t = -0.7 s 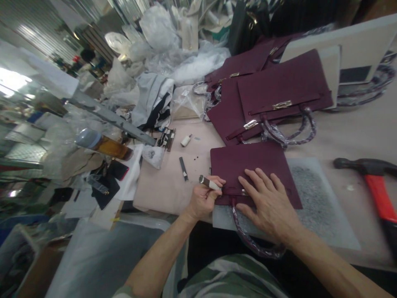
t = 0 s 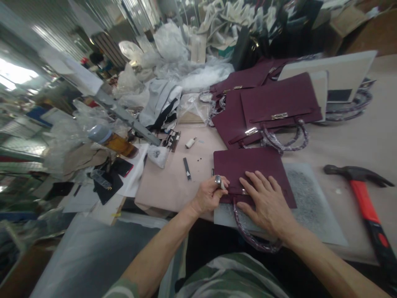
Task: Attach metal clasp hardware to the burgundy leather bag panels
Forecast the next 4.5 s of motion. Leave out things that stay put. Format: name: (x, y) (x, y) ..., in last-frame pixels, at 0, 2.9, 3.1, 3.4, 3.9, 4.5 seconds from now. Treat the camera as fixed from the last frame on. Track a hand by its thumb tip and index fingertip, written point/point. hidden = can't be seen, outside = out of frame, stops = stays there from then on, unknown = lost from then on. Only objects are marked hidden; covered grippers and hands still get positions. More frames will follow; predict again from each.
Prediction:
red-handled claw hammer: (364, 201) (262, 188) (313, 166) (330, 179) (356, 200) (356, 200)
burgundy leather bag panel with handle: (251, 171) (251, 171) (251, 171) (251, 171) (247, 177) (244, 176)
silver T-shaped two-prong punch: (219, 182) (225, 185) (225, 181) (225, 182) (209, 174) (259, 175)
left hand: (228, 189)/(229, 189) (227, 190)/(227, 191) (227, 191)/(228, 191) (227, 191)/(229, 191) (220, 183)/(223, 181) (267, 184)/(271, 181)
right hand: (241, 199)/(240, 180) (283, 202)/(294, 210) (314, 192)/(327, 208) unknown

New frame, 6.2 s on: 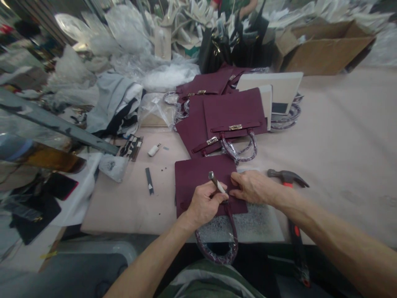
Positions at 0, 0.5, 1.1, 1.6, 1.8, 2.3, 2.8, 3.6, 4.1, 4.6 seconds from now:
red-handled claw hammer: (290, 190) (290, 190) (290, 190) (290, 190) (290, 190) (290, 190) (297, 208) (308, 202) (317, 197) (295, 195)
silver T-shaped two-prong punch: (218, 184) (215, 185) (223, 188) (219, 180) (221, 181) (226, 186) (234, 188) (238, 186) (239, 191) (223, 175)
left hand: (224, 193)/(228, 190) (228, 195)/(231, 190) (235, 196)/(239, 195) (231, 194)/(236, 192) (232, 194)/(237, 192) (236, 198)/(239, 198) (238, 202)/(240, 203) (238, 201)/(238, 205) (240, 202)/(239, 203) (225, 184)/(227, 186)
right hand: (232, 190)/(236, 185) (237, 188)/(237, 184) (249, 188)/(248, 186) (253, 218)/(237, 208) (252, 216)/(235, 206) (265, 221)/(253, 211) (297, 223)/(300, 226) unknown

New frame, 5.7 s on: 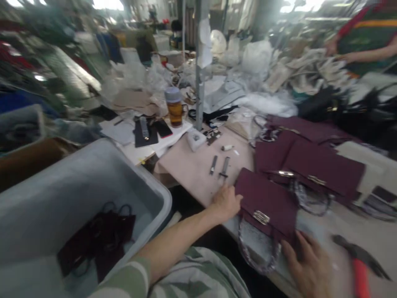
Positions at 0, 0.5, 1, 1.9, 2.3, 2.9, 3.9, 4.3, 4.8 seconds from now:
dark flat metal punch: (213, 165) (213, 165) (213, 165) (217, 164) (223, 162) (253, 194) (257, 197) (257, 196) (258, 206)
left hand: (242, 196)/(237, 193) (247, 211)/(245, 211) (235, 206)/(240, 216) (217, 170)/(215, 169) (228, 169)/(226, 169) (264, 203)/(261, 196) (264, 207)/(266, 204) (265, 209)/(264, 202) (267, 215)/(267, 213)

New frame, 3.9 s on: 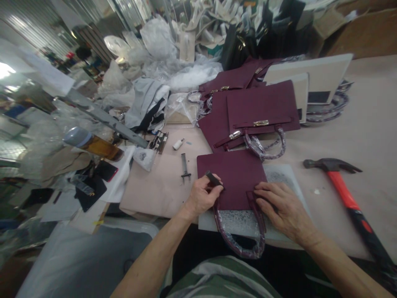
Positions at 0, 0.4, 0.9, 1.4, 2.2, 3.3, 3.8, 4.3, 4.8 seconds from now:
red-handled claw hammer: (344, 190) (344, 190) (344, 190) (344, 190) (344, 190) (347, 197) (266, 213) (318, 205) (354, 200)
dark flat metal punch: (213, 180) (213, 179) (218, 189) (219, 188) (223, 187) (230, 188) (229, 190) (231, 185) (229, 190)
left hand: (221, 187)/(222, 182) (223, 188)/(220, 181) (226, 193)/(227, 191) (228, 193)/(229, 192) (230, 194)/(230, 193) (232, 197)/(231, 196) (232, 196)/(232, 194) stops
right hand: (259, 199)/(254, 194) (259, 198)/(254, 194) (260, 199)/(254, 194) (259, 198)/(254, 194) (260, 200)/(253, 195) (347, 216)/(363, 224) (297, 252)/(315, 250) unknown

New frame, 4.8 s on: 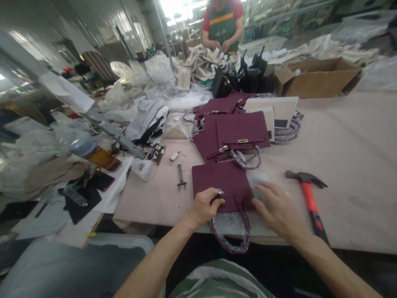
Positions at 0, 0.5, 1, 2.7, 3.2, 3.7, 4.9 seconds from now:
red-handled claw hammer: (310, 199) (310, 199) (310, 199) (288, 178) (257, 205) (304, 197) (296, 191)
dark flat metal punch: (220, 195) (214, 194) (217, 192) (227, 190) (226, 193) (227, 191) (162, 179)
left hand: (222, 198)/(223, 196) (219, 195)/(221, 195) (222, 194)/(225, 194) (227, 197)/(227, 198) (227, 199)/(227, 198) (227, 198)/(227, 196) (183, 176)/(179, 177)
right hand: (258, 198)/(258, 187) (236, 201)/(233, 188) (236, 200)/(233, 187) (283, 194)/(286, 207) (280, 214)/(288, 222) (295, 199)/(299, 201) (234, 199)/(232, 188)

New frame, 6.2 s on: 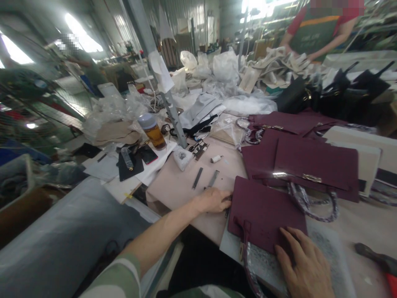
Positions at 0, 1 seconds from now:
thin metal rod tool: (228, 207) (221, 202)
left hand: (228, 203)/(230, 199) (214, 205)/(215, 206)

